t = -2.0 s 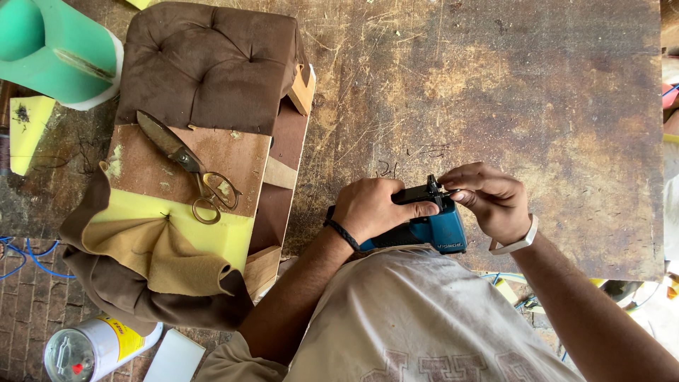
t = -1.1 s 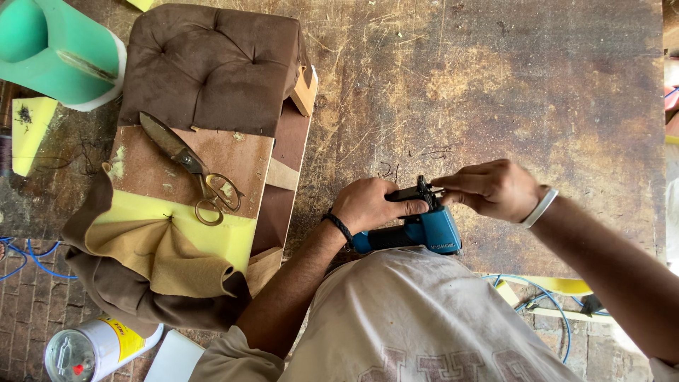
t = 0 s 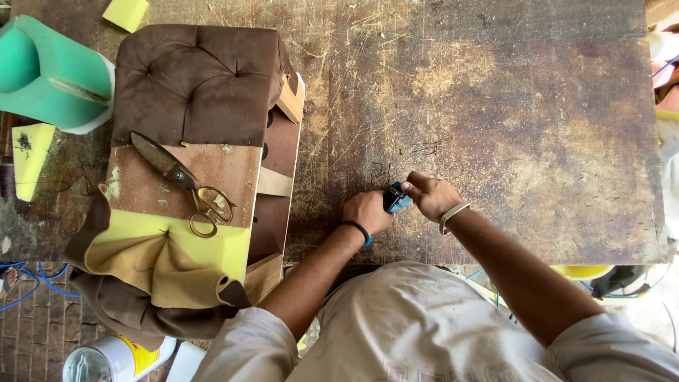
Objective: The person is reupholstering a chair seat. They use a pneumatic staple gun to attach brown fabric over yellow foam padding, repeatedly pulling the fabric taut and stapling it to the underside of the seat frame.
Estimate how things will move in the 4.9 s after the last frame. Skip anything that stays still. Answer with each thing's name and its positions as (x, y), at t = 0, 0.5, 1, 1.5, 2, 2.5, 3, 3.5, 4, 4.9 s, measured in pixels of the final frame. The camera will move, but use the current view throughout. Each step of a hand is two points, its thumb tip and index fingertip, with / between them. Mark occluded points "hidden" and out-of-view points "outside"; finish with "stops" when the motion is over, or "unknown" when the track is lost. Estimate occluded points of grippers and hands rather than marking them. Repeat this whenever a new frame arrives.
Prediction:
blue pneumatic staple gun: (395, 199) (406, 209) (403, 206) (402, 206) (408, 207) (348, 204) (109, 267) (46, 270) (13, 220) (170, 106)
left hand: (390, 215)/(383, 205) (398, 223)/(391, 195) (394, 222)/(385, 204) (394, 224)/(389, 208) (402, 224)/(394, 211) (352, 215)/(347, 203) (130, 250)/(166, 219) (41, 263)/(82, 243) (38, 207)/(78, 204) (177, 193)/(176, 194)
right hand: (402, 182)/(409, 188) (415, 199)/(420, 201) (409, 194)/(410, 196) (413, 197)/(420, 208) (421, 201)/(424, 205) (387, 144)/(384, 143) (278, 151)/(281, 146) (99, 165)/(107, 158) (39, 91)/(62, 86) (251, 129)/(225, 82)

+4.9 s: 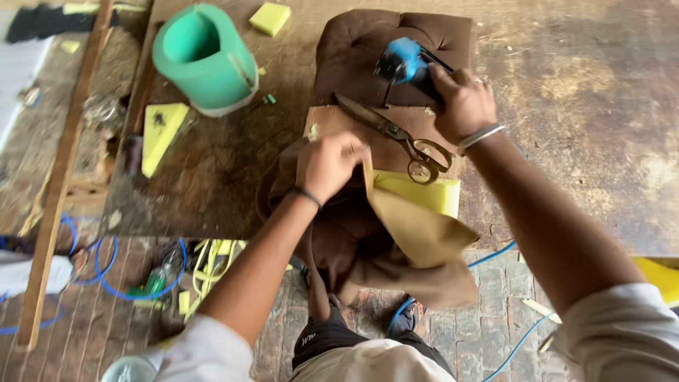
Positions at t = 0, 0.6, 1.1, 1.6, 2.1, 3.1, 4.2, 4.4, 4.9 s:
blue pneumatic staple gun: (412, 67) (405, 81) stops
tufted seat with brown fabric: (382, 154) (382, 150) (373, 138) (368, 142) (360, 136) (365, 130) (360, 129) (362, 127) (349, 127)
left hand: (367, 157)/(361, 159) (407, 217)/(415, 210) (397, 218)/(397, 213) (387, 216)/(384, 208) (395, 218)/(395, 211) (395, 207)/(395, 202) (412, 217)/(409, 209) (414, 228)/(410, 209) (388, 220)/(382, 215)
right hand: (435, 106)/(431, 61) (460, 221)/(454, 219) (439, 238)/(449, 240) (418, 208)/(429, 210) (430, 216)/(426, 215) (413, 209)/(418, 214) (423, 213)/(422, 222) (420, 224)/(421, 232) (415, 216)/(428, 231)

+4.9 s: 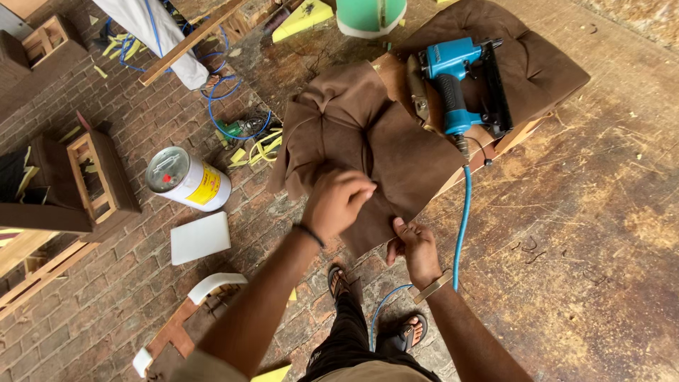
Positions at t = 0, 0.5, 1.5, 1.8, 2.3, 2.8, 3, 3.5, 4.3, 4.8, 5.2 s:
blue pneumatic staple gun: (462, 82) (462, 82) (462, 82) (462, 82) (462, 82) (457, 65) (483, 182) (406, 269) (485, 283) (545, 302) (621, 346)
tufted seat with brown fabric: (408, 106) (412, 109) (412, 112) (410, 113) (413, 107) (414, 108) (413, 110) (415, 123) (426, 119) (426, 130) (433, 137)
left hand: (370, 195)/(372, 190) (380, 198)/(382, 195) (388, 210)/(389, 157) (389, 222)/(378, 155) (386, 218)/(374, 156) (384, 217)/(374, 157) (384, 218)/(374, 159) (381, 219)/(372, 163) (390, 219)/(376, 164) (331, 123)/(325, 92) (328, 122)/(339, 126)
right hand: (398, 217)/(397, 238) (386, 216)/(385, 229) (395, 226)/(397, 236) (386, 224)/(388, 234) (447, 156)/(448, 166) (445, 93)/(497, 56) (461, 201)/(477, 176) (391, 280)/(388, 258) (460, 283)/(469, 287) (513, 304)/(544, 270) (371, 274)/(415, 256)

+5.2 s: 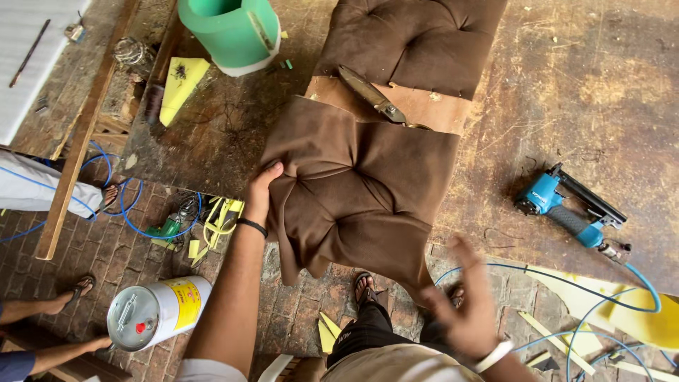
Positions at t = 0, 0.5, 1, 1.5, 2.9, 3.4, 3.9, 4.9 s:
tufted seat with brown fabric: (382, 117) (419, 144) (465, 130) (475, 146) (487, 155) (486, 155) (477, 153) (459, 139)
left hand: (281, 164)/(290, 160) (411, 260)/(378, 239) (512, 240)/(473, 212) (473, 208)/(466, 171) (548, 236)/(552, 238) (533, 251)/(542, 251) (518, 253)/(525, 253) (505, 236)/(547, 210)
right hand: (430, 277)/(456, 234) (551, 216)/(584, 164) (637, 207)/(647, 209) (515, 278)/(517, 272) (533, 299)/(563, 287) (520, 300)/(546, 290) (525, 297)/(537, 277) (507, 229)/(503, 228)

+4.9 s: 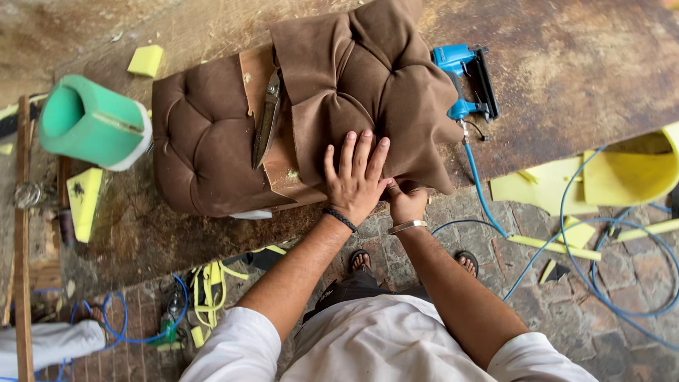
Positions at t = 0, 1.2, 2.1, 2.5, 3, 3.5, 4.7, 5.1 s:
blue pneumatic staple gun: (464, 79) (483, 221) (429, 204) (425, 198) (424, 214) (408, 205) (364, 216) (396, 225)
left hand: (391, 177)/(385, 138) (388, 162)/(382, 128) (389, 157)/(389, 124) (391, 164)/(387, 125) (349, 180)/(331, 186) (345, 172)/(324, 188) (297, 210)/(293, 209) (283, 131)/(261, 112)
right hand: (386, 170)/(386, 170) (493, 236)/(482, 208) (440, 211)/(421, 181) (441, 203)/(425, 178) (443, 227)/(424, 192) (426, 214)/(413, 185) (381, 222)/(368, 194) (419, 240)/(400, 205)

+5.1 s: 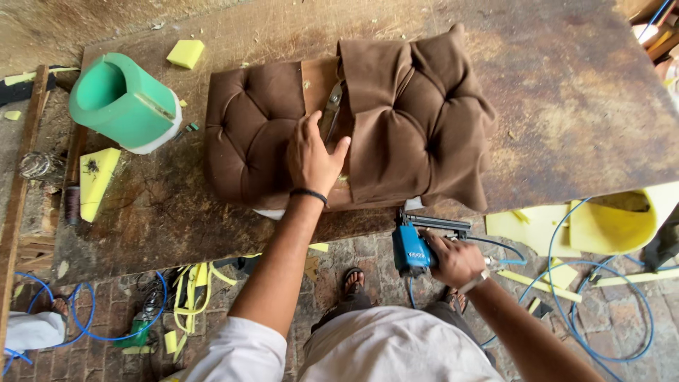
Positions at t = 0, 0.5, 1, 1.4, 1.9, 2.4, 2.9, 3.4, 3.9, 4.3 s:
blue pneumatic staple gun: (422, 244) (507, 196) (480, 128) stops
tufted seat with brown fabric: (342, 127) (328, 131) (319, 134) (290, 130) (294, 151) (298, 147) (285, 132) (285, 133) (300, 143) (305, 142)
large brass-handled scissors: (334, 101) (334, 101) (315, 89) (275, 79) (279, 89) (248, 40) (214, 24) stops
left hand: (334, 143)/(319, 122) (305, 134)/(290, 121) (294, 132)/(279, 117) (261, 123)/(252, 103) (252, 90)/(265, 83) (238, 79)/(226, 61) (254, 205)/(207, 208) (197, 219)/(174, 207) (264, 210)/(244, 191) (270, 208)/(254, 188)
right hand: (438, 262)/(423, 227) (510, 217)/(499, 186) (486, 99)/(477, 86) (364, 81)/(374, 75) (367, 210)/(391, 181) (372, 206)/(390, 178) (326, 140)/(313, 107) (309, 194)/(290, 156) (290, 194)/(295, 159) (298, 186)/(314, 178)

